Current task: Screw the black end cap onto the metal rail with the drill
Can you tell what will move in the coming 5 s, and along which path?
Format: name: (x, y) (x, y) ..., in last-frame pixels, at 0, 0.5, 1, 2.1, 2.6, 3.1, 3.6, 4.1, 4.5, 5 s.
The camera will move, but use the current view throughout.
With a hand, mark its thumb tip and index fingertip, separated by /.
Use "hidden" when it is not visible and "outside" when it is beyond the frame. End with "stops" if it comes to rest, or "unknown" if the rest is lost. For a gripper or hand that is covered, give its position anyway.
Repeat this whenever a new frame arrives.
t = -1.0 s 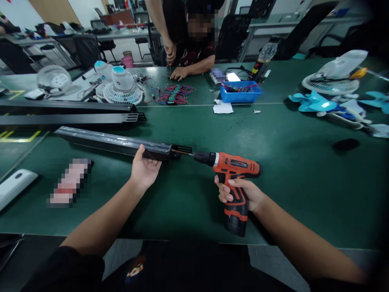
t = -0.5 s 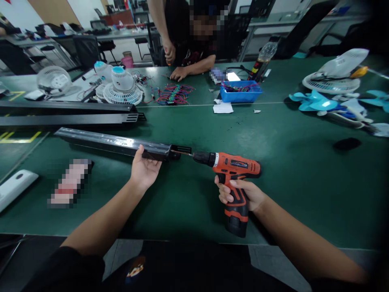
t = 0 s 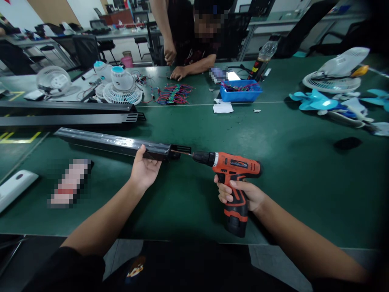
right hand: (229, 183)/(217, 179) (230, 184)/(210, 172) (231, 184)/(220, 178) (233, 183)/(221, 178) (231, 182)/(221, 177) (231, 182)/(221, 177) (230, 182)/(218, 178) (232, 181)/(216, 175) (234, 179)/(221, 178) (242, 179)/(223, 175)

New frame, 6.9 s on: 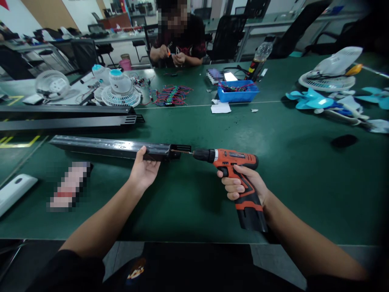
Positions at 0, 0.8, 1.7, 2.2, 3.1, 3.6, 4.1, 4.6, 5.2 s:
right hand: (233, 167)/(222, 173) (231, 179)/(219, 176) (229, 179)/(221, 179) (229, 179)/(221, 178) (228, 180)/(221, 180) (228, 181)/(220, 180) (228, 181)/(220, 180) (228, 180)/(220, 179) (230, 178)/(220, 179)

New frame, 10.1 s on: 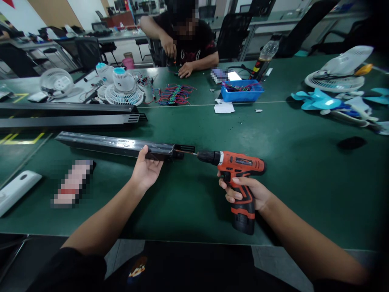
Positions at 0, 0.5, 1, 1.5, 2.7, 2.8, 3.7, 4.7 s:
right hand: (232, 180)/(221, 176) (231, 179)/(223, 179) (231, 178)/(217, 171) (233, 179)/(219, 178) (234, 187)/(222, 183) (234, 186)/(222, 183) (232, 183)/(225, 183) (236, 168)/(222, 180)

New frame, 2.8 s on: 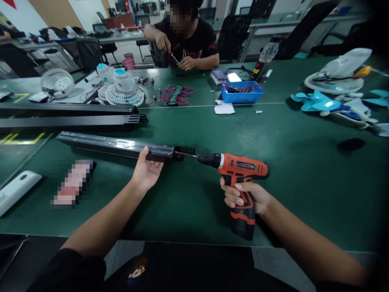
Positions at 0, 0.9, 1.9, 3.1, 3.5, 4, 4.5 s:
right hand: (235, 187)/(222, 184) (232, 184)/(225, 184) (236, 169)/(222, 181) (231, 170)/(221, 182) (230, 172)/(219, 180) (232, 169)/(220, 180) (232, 168)/(220, 180)

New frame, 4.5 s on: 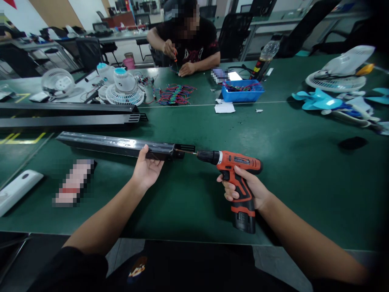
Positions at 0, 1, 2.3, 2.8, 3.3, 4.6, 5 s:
right hand: (232, 167)/(220, 179) (231, 172)/(219, 176) (233, 181)/(218, 176) (234, 176)/(223, 179) (231, 180)/(222, 181) stops

